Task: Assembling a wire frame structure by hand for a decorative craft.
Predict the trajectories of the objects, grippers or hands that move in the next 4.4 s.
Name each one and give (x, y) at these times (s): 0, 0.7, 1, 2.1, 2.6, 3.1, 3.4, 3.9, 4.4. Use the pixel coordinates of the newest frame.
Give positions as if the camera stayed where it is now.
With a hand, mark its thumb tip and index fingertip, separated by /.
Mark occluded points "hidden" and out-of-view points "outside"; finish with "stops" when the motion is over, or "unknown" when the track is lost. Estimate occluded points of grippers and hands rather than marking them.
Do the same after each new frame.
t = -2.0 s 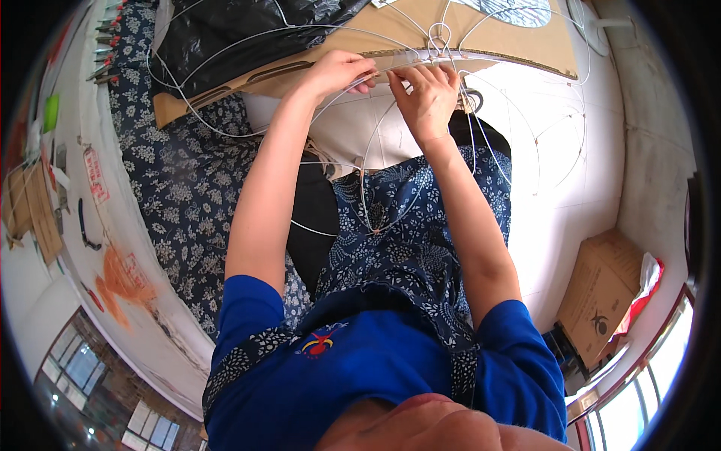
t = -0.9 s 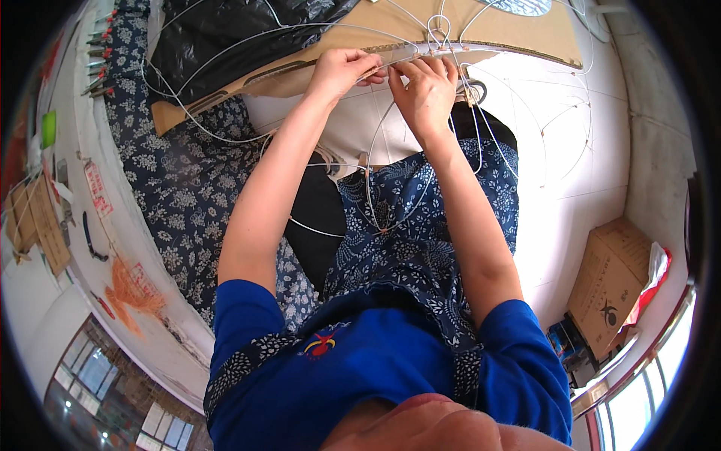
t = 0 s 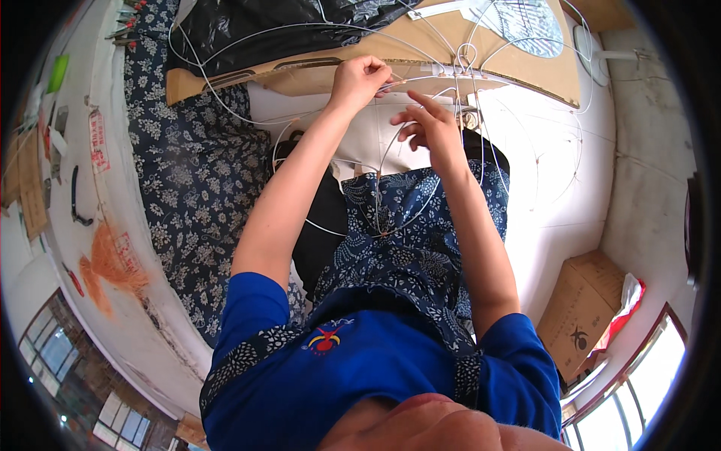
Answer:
butterfly-shaped white wire frame: (464, 77) (466, 78) (460, 72) (429, 80) (469, 76) (467, 78) (466, 76) (464, 72) (455, 69)
small white glue bottle: (57, 141) (57, 141) (57, 141) hidden (431, 106) (431, 121) (442, 168) (444, 225) (438, 221)
left hand: (390, 68)/(390, 72) (392, 70)/(393, 71) (390, 66)/(392, 69) (424, 66)/(424, 70) (398, 74)/(398, 76) (392, 76)/(391, 76) (393, 76)/(390, 77) (387, 70)/(386, 69) (380, 69)/(377, 71)
right hand: (414, 108)/(412, 93) (434, 98)/(421, 84) (431, 97)/(412, 82) unknown

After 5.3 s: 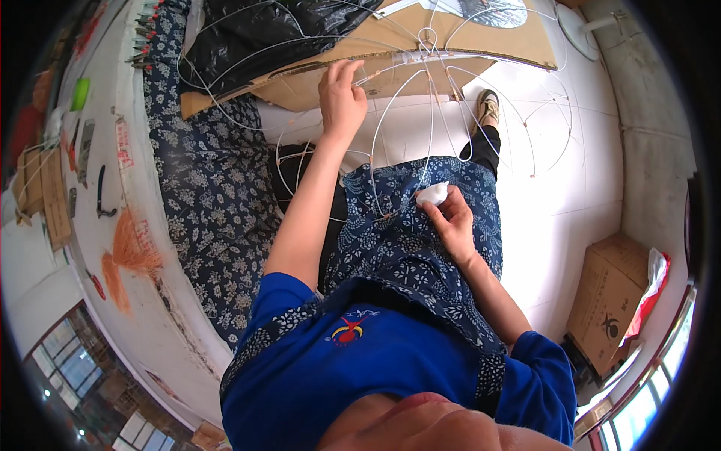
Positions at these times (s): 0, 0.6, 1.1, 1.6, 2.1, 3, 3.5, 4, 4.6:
butterfly-shaped white wire frame: (433, 60) (434, 58) (433, 69) (404, 79) (422, 57) (440, 63) (436, 62) (431, 66) (434, 59)
small white glue bottle: (433, 195) (429, 153) (219, 99) hidden hidden (97, 127) stops
left hand: (358, 80)/(359, 65) (378, 84)/(369, 74) (390, 83)/(389, 81) (412, 86)/(417, 91) (397, 92)/(397, 92) (384, 96)/(386, 90) (382, 71)/(388, 73) (381, 95)/(390, 98) (370, 84)/(367, 73)
right hand: (426, 205)/(430, 193) (418, 167)/(423, 154) (224, 123)/(222, 99) (92, 146)/(99, 131) (116, 85)/(138, 67) (381, 60)/(387, 57) (371, 62)/(385, 59) (394, 98)/(393, 89) (383, 60)/(387, 59)

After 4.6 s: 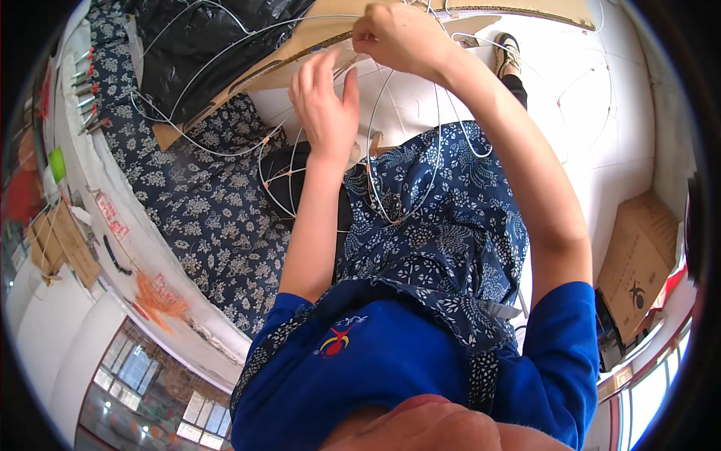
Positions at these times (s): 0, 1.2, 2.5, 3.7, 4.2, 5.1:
butterfly-shaped white wire frame: (428, 23) (427, 27) (441, 18) stops
small white glue bottle: (80, 214) (80, 214) hidden (423, 83) (409, 81) (402, 85)
left hand: (350, 71)/(342, 57) (360, 93)/(364, 91) (398, 45)/(395, 49) (376, 60)/(376, 63) (363, 63)/(364, 64) (361, 60)/(362, 65)
right hand: (358, 37)/(364, 33) (389, 76)/(393, 74) (74, 218)/(79, 192) (414, 97)/(431, 92) (402, 92)/(419, 88) (396, 97)/(412, 91)

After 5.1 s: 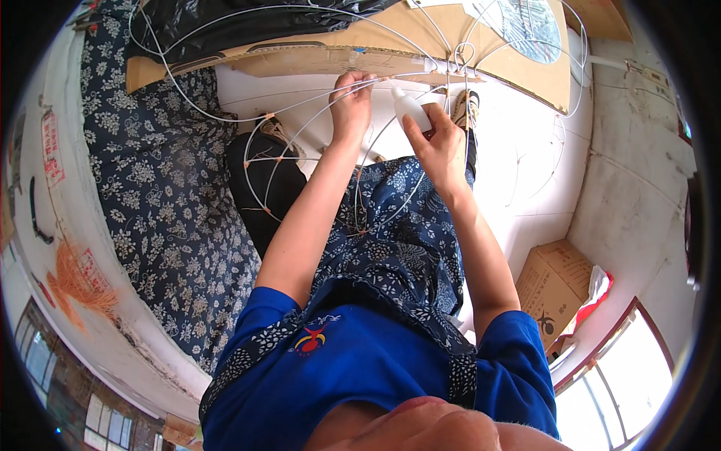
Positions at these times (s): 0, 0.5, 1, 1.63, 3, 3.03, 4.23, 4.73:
butterfly-shaped white wire frame: (457, 74) (457, 75) (456, 75) (456, 75) (447, 69) (448, 67) (441, 51) (447, 34)
small white glue bottle: (410, 112) (404, 112) (410, 113) (414, 111) (435, 121) (439, 124) (482, 138) (496, 143)
left hand: (373, 76)/(371, 81) (371, 76)/(369, 81) (371, 77)/(368, 81) (371, 77)/(369, 81) (364, 80)/(365, 80) (360, 83)/(361, 81) (250, 147)/(251, 143) (216, 119)/(222, 111)
right hand: (408, 121)/(418, 120) (402, 120)/(414, 123) (406, 120)/(417, 121) (409, 119)/(420, 118) (423, 127)/(421, 121) (426, 131)/(425, 124) (464, 126)/(464, 115) (472, 126)/(471, 116)

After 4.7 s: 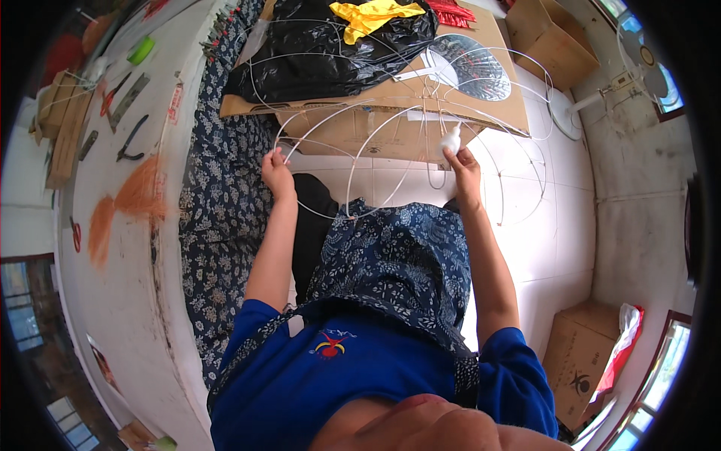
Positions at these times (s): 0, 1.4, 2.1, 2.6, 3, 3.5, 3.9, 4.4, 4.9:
butterfly-shaped white wire frame: (431, 104) (389, 112) (388, 110) stops
small white glue bottle: (451, 141) (402, 155) (410, 157) (149, 94) (125, 102) hidden hidden hidden hidden
left hand: (276, 151)/(281, 149) (265, 212)/(268, 210) (273, 214)/(274, 210) (296, 201)/(279, 199) (297, 196)/(277, 195) (297, 194)/(278, 193) (307, 201)/(287, 193) (296, 206)/(282, 203) (156, 176)/(145, 169)
right hand: (446, 150)/(447, 147) (397, 166)/(397, 160) (403, 168)/(405, 159) (177, 98)/(187, 90) (145, 96)/(156, 81) (189, 156)/(197, 158) (206, 213)/(209, 208) (196, 200)/(198, 202) (215, 194)/(219, 196)

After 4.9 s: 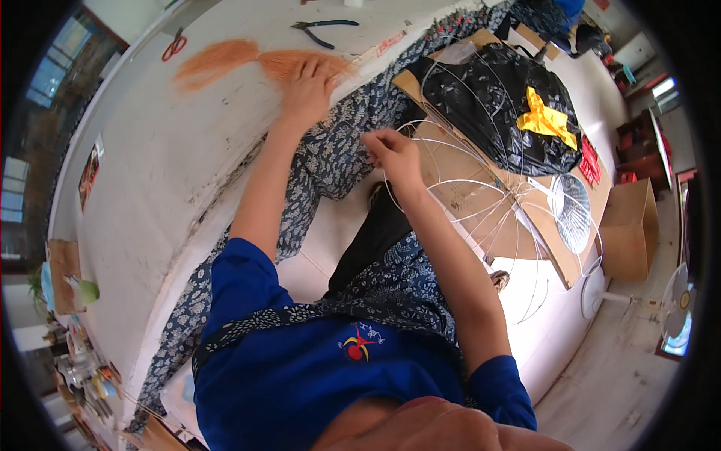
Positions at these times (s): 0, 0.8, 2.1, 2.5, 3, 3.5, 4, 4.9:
single strand of orange thread: (351, 126) (515, 290) (460, 280) (461, 280) (462, 277) (511, 304) (462, 297) (510, 240)
left hand: (335, 76)/(330, 60) (468, 292)/(466, 296) (455, 279)/(455, 277) (453, 280)/(452, 279) (451, 281)/(451, 279) (441, 267)/(444, 271) (459, 285)/(457, 286) (449, 190)/(440, 197)
right hand: (374, 140)/(371, 144) (522, 313)/(517, 310) (474, 283)/(468, 280) (476, 283)/(471, 278) (475, 281)/(472, 275) (523, 310)/(518, 308) (468, 312)/(466, 310) (503, 252)/(501, 253)

